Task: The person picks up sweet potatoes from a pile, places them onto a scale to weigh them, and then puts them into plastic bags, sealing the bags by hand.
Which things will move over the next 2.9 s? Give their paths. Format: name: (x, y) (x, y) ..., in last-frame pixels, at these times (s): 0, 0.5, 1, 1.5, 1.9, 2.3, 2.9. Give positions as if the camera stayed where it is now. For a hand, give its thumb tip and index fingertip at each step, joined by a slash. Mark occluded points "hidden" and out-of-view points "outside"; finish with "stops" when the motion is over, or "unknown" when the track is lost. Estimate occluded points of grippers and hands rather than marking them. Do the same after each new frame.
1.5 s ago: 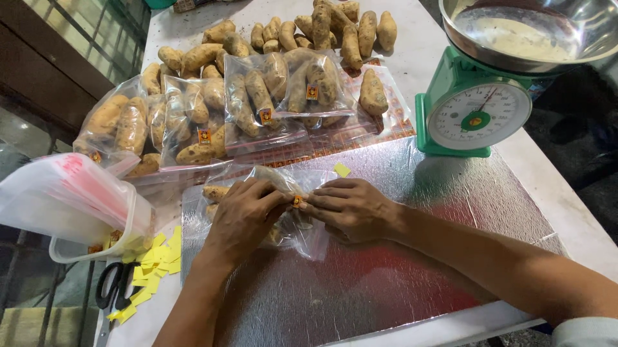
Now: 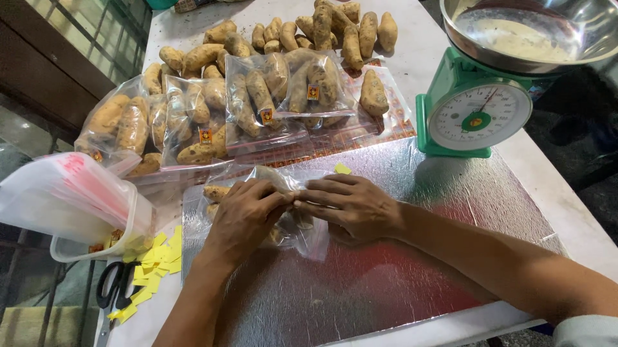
clear zip bag of sweet potatoes: (270, 207) (273, 208) (273, 209) (267, 207) (282, 208) (295, 209) (304, 182)
left hand: (288, 202)/(283, 206) (290, 202)/(285, 201) (274, 190)/(270, 169) (227, 196)/(201, 180) (255, 197)/(237, 145) (267, 185)/(245, 144) (277, 177)/(284, 170)
right hand: (330, 222)/(301, 210) (330, 231)/(300, 225) (319, 211)/(302, 195) (307, 196)/(302, 167) (298, 202)/(302, 173) (298, 202)/(305, 179) (313, 174)/(315, 159)

